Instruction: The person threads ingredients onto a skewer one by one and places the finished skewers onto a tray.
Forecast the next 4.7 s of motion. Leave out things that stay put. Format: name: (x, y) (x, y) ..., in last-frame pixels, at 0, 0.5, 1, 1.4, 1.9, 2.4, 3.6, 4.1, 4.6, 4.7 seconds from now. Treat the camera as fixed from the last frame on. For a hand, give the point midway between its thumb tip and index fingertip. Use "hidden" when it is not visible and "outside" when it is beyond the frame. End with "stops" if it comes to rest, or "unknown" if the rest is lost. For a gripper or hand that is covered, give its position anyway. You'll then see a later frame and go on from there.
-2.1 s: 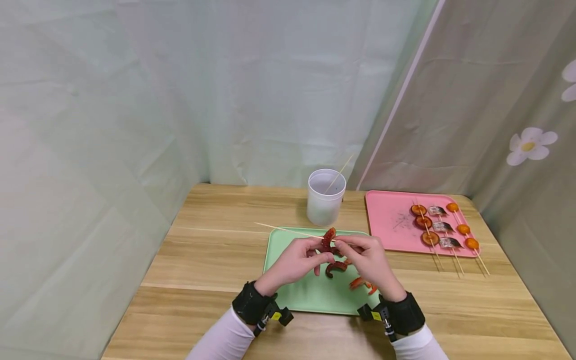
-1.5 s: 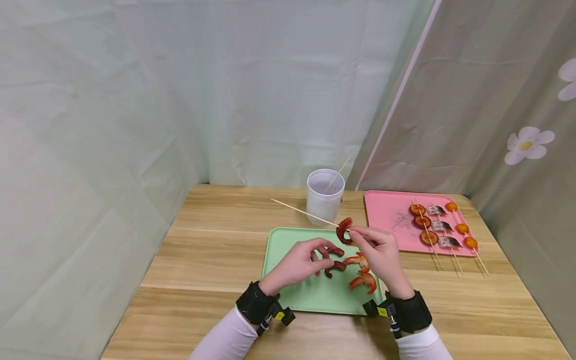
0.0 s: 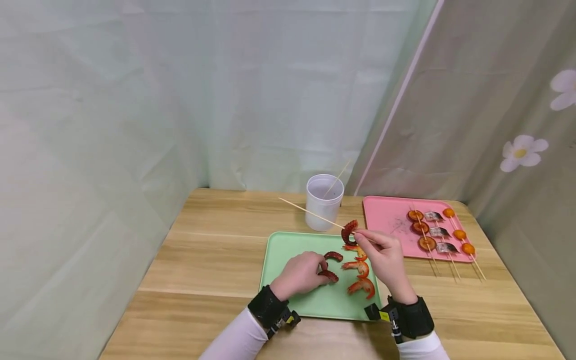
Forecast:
wooden skewer: (324, 219) (324, 217) (326, 217) (327, 222) (325, 223) (322, 222) (324, 222) (311, 227) stops
dark red octopus tentacle: (347, 232) (349, 231) (351, 232) (354, 234) (351, 234) (348, 233) (351, 233) (337, 237) stops
dark red octopus tentacle: (329, 275) (319, 243) (292, 214) (280, 211) (278, 208) (278, 205) (280, 208) (313, 229) (318, 232) (318, 232)
left hand: (319, 280) (313, 246) (288, 214) (274, 206) (272, 204) (272, 200) (272, 206) (306, 227) stops
right hand: (347, 236) (347, 235) (350, 234) (354, 237) (352, 237) (349, 236) (351, 237) (336, 242) stops

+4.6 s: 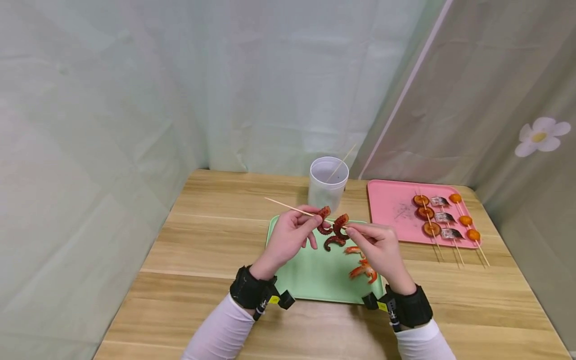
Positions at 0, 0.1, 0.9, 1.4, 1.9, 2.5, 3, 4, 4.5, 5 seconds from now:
wooden skewer: (312, 215) (312, 215) (315, 213) (314, 213) (315, 213) (315, 214) (333, 204) (337, 201) (337, 201) (338, 207)
dark red octopus tentacle: (339, 226) (339, 226) (341, 224) (343, 223) (342, 224) (342, 226) (359, 218) (363, 217) (364, 219) (366, 221)
dark red octopus tentacle: (322, 220) (322, 220) (326, 219) (328, 217) (323, 216) (325, 216) (342, 210) (346, 208) (347, 208) (348, 214)
dark red octopus tentacle: (333, 240) (333, 240) (333, 240) (333, 240) (333, 240) (333, 240) (333, 240) (336, 243) (318, 225) (284, 196)
left hand: (314, 217) (314, 216) (315, 216) (323, 225) (318, 220) (322, 222) (318, 229) (322, 245) (313, 224) (275, 194)
right hand: (338, 231) (338, 231) (341, 228) (340, 229) (342, 229) (341, 230) (359, 223) (365, 222) (366, 222) (368, 225)

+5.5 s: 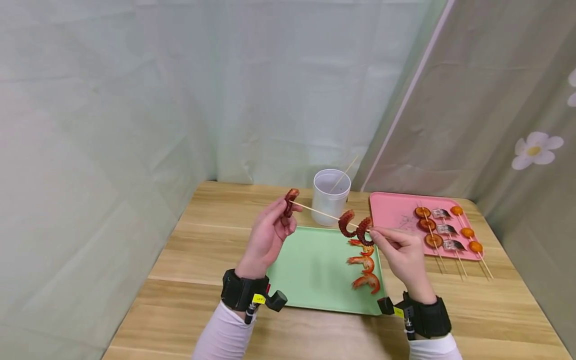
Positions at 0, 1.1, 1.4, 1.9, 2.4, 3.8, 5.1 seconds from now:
wooden skewer: (334, 218) (338, 214) (336, 215) (335, 216) (336, 217) (408, 212) (414, 226)
dark red octopus tentacle: (363, 231) (365, 228) (362, 231) (360, 231) (360, 230) (412, 231) (411, 237)
dark red octopus tentacle: (345, 224) (347, 221) (343, 224) (342, 225) (341, 224) (405, 217) (408, 226)
dark red octopus tentacle: (290, 201) (304, 205) (319, 213) (322, 215) (322, 215) (397, 204) (406, 216)
left hand: (281, 199) (297, 204) (309, 212) (313, 214) (312, 215) (301, 209) (303, 212)
right hand: (364, 234) (367, 232) (363, 233) (361, 234) (361, 234) (413, 235) (408, 241)

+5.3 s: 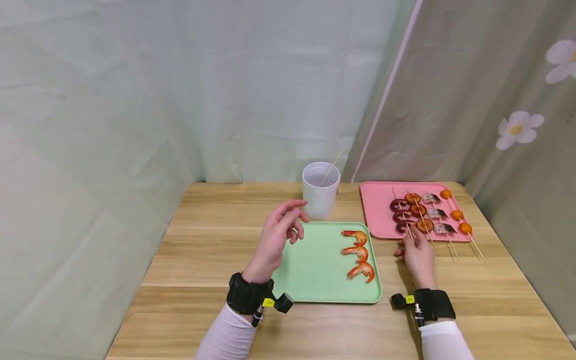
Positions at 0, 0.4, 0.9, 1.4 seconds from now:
left hand: (292, 207) (286, 204) (281, 200) unknown

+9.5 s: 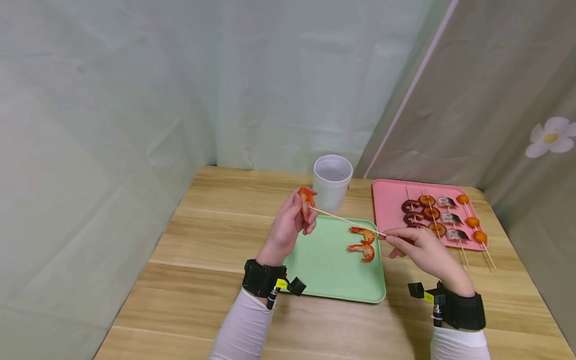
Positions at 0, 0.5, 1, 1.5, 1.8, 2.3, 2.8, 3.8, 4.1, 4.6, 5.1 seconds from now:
wooden skewer: (354, 223) (355, 225) (356, 225) (351, 220) (331, 217) (327, 216) (327, 215) (346, 200) (346, 202) stops
orange shrimp: (306, 197) (309, 198) (315, 199) (322, 194) (351, 213) (357, 218) (358, 217) (378, 209) (377, 210) stops
left hand: (298, 193) (301, 195) (303, 203) (306, 211) (331, 230) (341, 234) (344, 230) (358, 249) (359, 254) (357, 259) (350, 254)
right hand: (377, 238) (377, 240) (378, 237) (372, 236) (354, 239) (354, 240) (355, 238) (371, 226) (370, 229) stops

